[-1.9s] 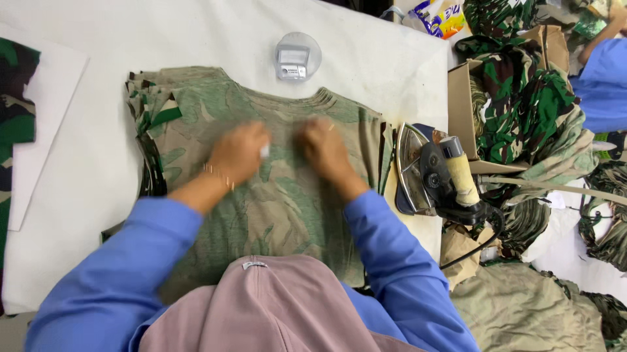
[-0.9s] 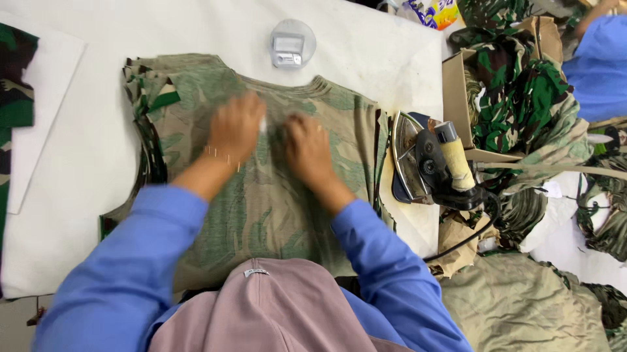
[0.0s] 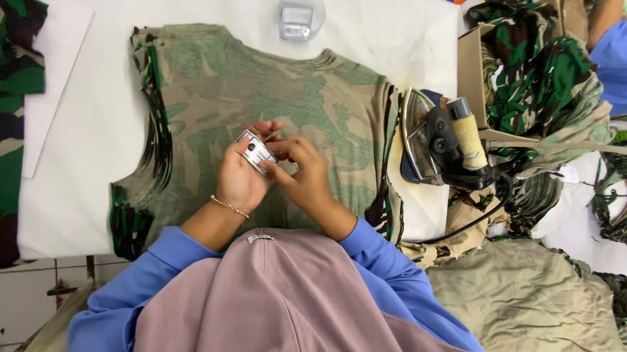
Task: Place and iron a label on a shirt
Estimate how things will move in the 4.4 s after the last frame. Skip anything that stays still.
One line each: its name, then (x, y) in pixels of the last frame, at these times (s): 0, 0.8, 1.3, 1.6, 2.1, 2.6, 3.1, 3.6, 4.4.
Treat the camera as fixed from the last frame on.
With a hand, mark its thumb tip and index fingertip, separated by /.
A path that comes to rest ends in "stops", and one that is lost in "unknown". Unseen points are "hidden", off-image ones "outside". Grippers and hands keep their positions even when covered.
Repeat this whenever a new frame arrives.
stack of white labels: (257, 152) (241, 154) (243, 158) (246, 159) (262, 67) (304, 14) (296, 25) stops
white size label: hidden (274, 154) (276, 154) (279, 151) (310, 149) (326, 144) (289, 124) (287, 94) (286, 91)
left hand: (248, 139)/(268, 124) (267, 156)/(263, 147) (277, 160)/(269, 153) (279, 162)/(269, 154) (274, 83)/(277, 64) (319, 24)/(316, 10) (265, 116)/(268, 113) stops
right hand: (257, 166)/(267, 145) (278, 150)/(279, 146) (288, 148)/(285, 150) (287, 148)/(284, 152) (321, 150)/(321, 154) (339, 147)/(338, 151) (301, 118)/(305, 121) (292, 102)/(295, 86) (290, 100)/(296, 87)

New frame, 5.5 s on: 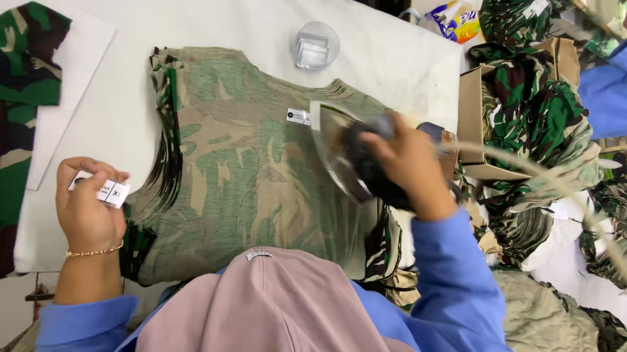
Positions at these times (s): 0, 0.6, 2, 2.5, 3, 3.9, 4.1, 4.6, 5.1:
steam iron: (364, 156) (320, 138) (448, 173) stops
olive and brown camouflage shirt panel: (22, 108) (22, 108) (140, 303) (256, 314) outside (263, 316) (271, 243) (283, 224) (289, 246)
white size label: (102, 189) (87, 167) (188, 296) outside outside (16, 342) (68, 303) (184, 218) (179, 173)
left hand: (106, 178)/(97, 171) (110, 157)/(99, 153) (235, 288)/(226, 288) (88, 340)/(73, 321) unknown
right hand: (366, 135)/(379, 116) (308, 103)/(334, 98) (243, 292)/(248, 286) (422, 288)/(414, 279) (552, 295)/(561, 291) (437, 294)/(439, 293) (446, 239)/(452, 232) (376, 211)/(378, 194) (481, 235)/(492, 225)

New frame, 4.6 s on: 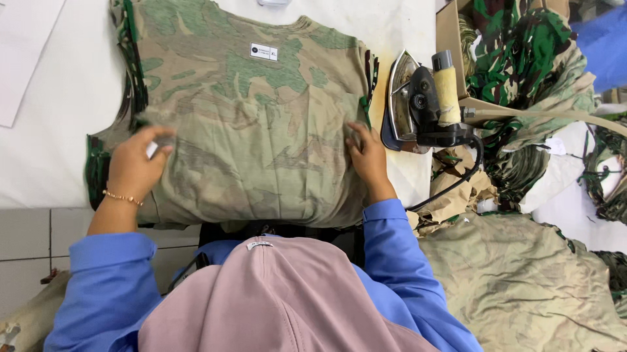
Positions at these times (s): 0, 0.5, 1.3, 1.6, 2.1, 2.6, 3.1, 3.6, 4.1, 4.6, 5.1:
olive and brown camouflage shirt panel: (255, 156) (246, 153) (253, 119) (254, 116) (253, 122) (252, 116) (255, 122) stops
white size label: (153, 149) (144, 107) (131, 42) (138, 38) hidden hidden hidden (255, 142) (261, 57) stops
left hand: (172, 149)/(169, 132) (35, 124)/(46, 122) (135, 39)/(145, 17) (133, 43)/(150, 10) (217, 53)/(237, 43) (212, 134)/(214, 140) (224, 161)/(243, 153) (252, 138)/(248, 135) (245, 77)/(242, 64) (251, 62)/(247, 40) (249, 64)/(247, 43)
right hand: (351, 143)/(351, 124) (446, 135)/(455, 120) (358, 84)/(357, 61) (359, 85)/(359, 62) (280, 65)/(285, 38) (282, 157)/(283, 147) (274, 175)/(274, 169) (259, 141)/(263, 132) (272, 55)/(276, 51) (267, 59)/(272, 42) (266, 61)/(271, 44)

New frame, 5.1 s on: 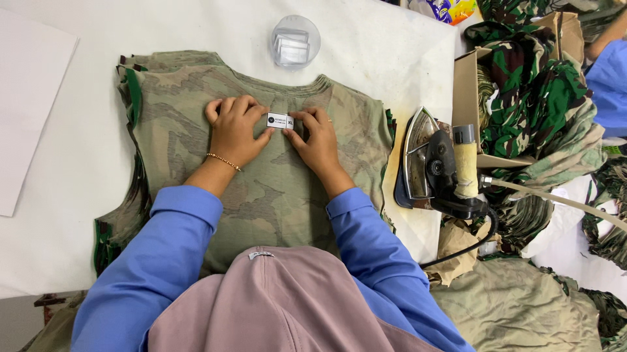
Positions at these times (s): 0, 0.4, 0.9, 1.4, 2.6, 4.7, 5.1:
olive and brown camouflage shirt panel: (265, 171) (265, 171) (265, 171) (265, 171) (265, 171) (262, 242) (267, 194)
left hand: (268, 131)/(267, 111) (267, 130)/(266, 111) (234, 121)/(231, 103) (135, 179)/(131, 170) (159, 301)/(160, 302) (63, 279)/(84, 244) (133, 298)/(123, 279)
right hand: (286, 129)/(292, 113) (285, 129)/(291, 112) (390, 121)/(407, 103) (458, 157)/(464, 150) (450, 129)/(463, 133) (412, 329)/(417, 287) (365, 285)/(364, 280)

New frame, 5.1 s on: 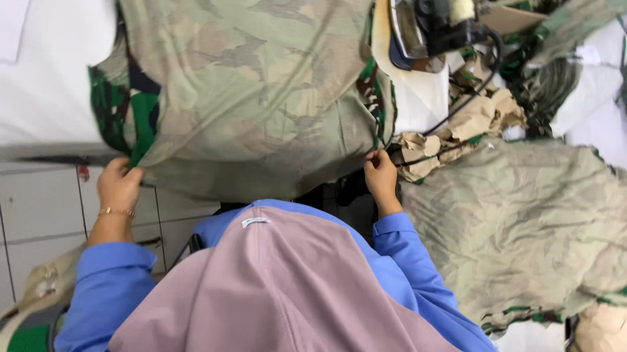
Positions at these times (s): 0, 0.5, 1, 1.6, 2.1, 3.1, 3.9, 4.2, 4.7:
olive and brown camouflage shirt panel: (260, 83) (293, 66) (266, 79) (274, 56) (260, 50) (220, 45) (224, 103) (224, 103) (228, 84)
left hand: (140, 172)/(132, 161) (183, 85)/(178, 84) (184, 186)/(180, 173) (217, 177)/(218, 173) (238, 147)/(231, 139) (212, 184)/(214, 191) (197, 201)/(197, 204) (198, 200)/(197, 204) (231, 214)/(223, 214)
right hand: (370, 164)/(368, 159) (363, 149)/(367, 147) (345, 156)/(358, 153) (256, 151)/(255, 150) (248, 163)/(251, 157) (161, 160)/(154, 160) (190, 215)/(184, 210) (192, 218)/(192, 217) (185, 167)/(194, 152)

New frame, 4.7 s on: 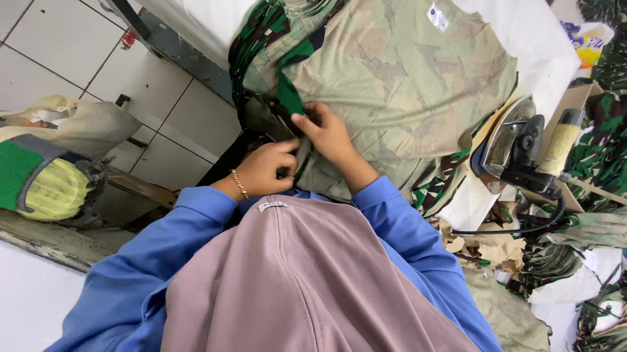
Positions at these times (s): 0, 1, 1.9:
olive and brown camouflage shirt panel: (397, 88) (405, 85) (416, 99)
left hand: (292, 180)/(287, 176) (258, 100)/(237, 79) (253, 97)/(256, 61)
right hand: (295, 117)/(303, 110) (400, 217)/(432, 229) (456, 234)/(455, 216)

